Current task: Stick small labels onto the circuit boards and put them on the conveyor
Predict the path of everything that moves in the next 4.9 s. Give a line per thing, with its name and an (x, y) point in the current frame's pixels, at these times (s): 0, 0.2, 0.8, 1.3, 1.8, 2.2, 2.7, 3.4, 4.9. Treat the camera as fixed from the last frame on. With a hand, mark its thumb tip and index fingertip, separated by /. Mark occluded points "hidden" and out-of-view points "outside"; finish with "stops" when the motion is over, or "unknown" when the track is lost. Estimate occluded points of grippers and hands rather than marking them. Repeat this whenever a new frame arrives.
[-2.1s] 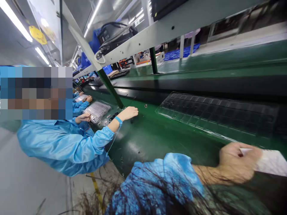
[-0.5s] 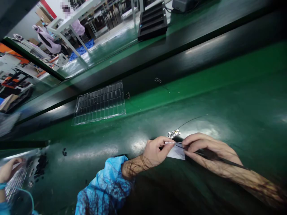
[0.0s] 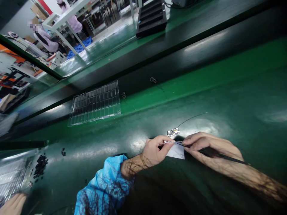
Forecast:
white label sheet: (176, 150) (177, 151) (177, 151) (177, 151) (187, 164) (184, 166) (184, 170) stops
black tweezers: (211, 153) (211, 154) (212, 154) (212, 153) (209, 134) (207, 134) (205, 133) stops
left hand: (175, 144)/(173, 145) (174, 144)/(174, 145) (175, 145)/(174, 146) (175, 144)/(173, 145) (184, 164)/(186, 165) (176, 158)/(182, 157) (176, 161)/(180, 159) (176, 154)/(174, 157) (173, 158)/(170, 158)
right hand: (183, 145)/(189, 154) (183, 144)/(191, 154) (183, 146)/(188, 155) (181, 147)/(191, 155) (182, 131)/(191, 137) (177, 131)/(189, 137) (178, 130)/(186, 138) stops

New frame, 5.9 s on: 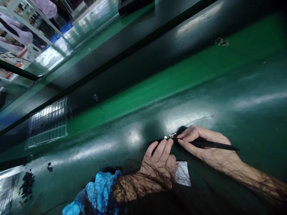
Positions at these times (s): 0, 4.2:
small circuit board with wire: (170, 137) (99, 101)
right hand: (173, 139)/(183, 146) (193, 140)/(188, 141)

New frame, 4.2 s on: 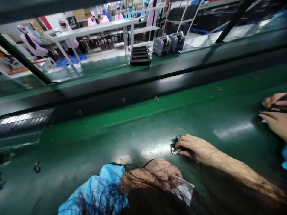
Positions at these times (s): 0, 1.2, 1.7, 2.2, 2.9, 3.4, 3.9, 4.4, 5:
white label sheet: hidden hidden hidden (177, 175) (188, 186) (182, 179) (181, 182) (180, 183) (179, 181)
black tweezers: (191, 153) (207, 162) (204, 160) (204, 159) (204, 147) (199, 152) (198, 152) (198, 153) (199, 157)
small circuit board with wire: (175, 150) (172, 150) (172, 150) (172, 150) (172, 150) (171, 148) (172, 148) (172, 148) (172, 145)
right hand: (178, 149)/(175, 150) (182, 158)/(191, 164) (184, 156)/(191, 168) (186, 153)/(191, 166) (185, 145)/(193, 155) (173, 148)/(184, 157) (172, 146)/(183, 158) (172, 147)/(183, 158) (176, 153)/(184, 160)

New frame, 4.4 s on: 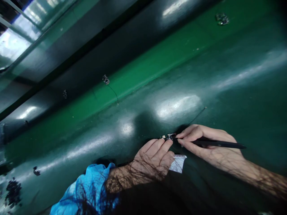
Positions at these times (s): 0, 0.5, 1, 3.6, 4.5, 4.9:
white label sheet: (178, 163) (177, 163) (177, 163) (174, 149) (173, 158) (176, 160)
black tweezers: (210, 143) (209, 143) (208, 144) hidden (223, 165) (223, 168)
small circuit board with wire: (169, 137) (168, 136) (169, 137) (98, 68) stops
small circuit board with wire: (222, 19) (222, 19) (222, 19) (162, 121) (167, 133) (167, 133)
left hand: (168, 157)/(171, 153) (169, 157)/(170, 152) (166, 157)/(169, 152) (171, 146)/(178, 145) (170, 150)/(172, 149) unknown
right hand: (169, 137)/(184, 146) (174, 138)/(185, 148) (174, 137)/(183, 146) (165, 116)/(162, 119) (183, 157)/(194, 170) (188, 157)/(199, 173)

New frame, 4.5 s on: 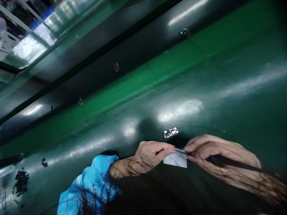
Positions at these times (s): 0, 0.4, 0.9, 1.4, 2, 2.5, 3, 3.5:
white label sheet: (176, 158) (178, 160) (181, 162) (184, 164) (179, 162) stops
black tweezers: (222, 161) (222, 162) (223, 163) (219, 133) (212, 136) (212, 137) stops
right hand: (185, 153)/(196, 165) (190, 153)/(200, 168) (188, 155)/(198, 168) (178, 131)/(196, 139) (173, 131)/(185, 138) (176, 131)/(187, 139) (176, 131)/(186, 140) (175, 132)/(185, 141)

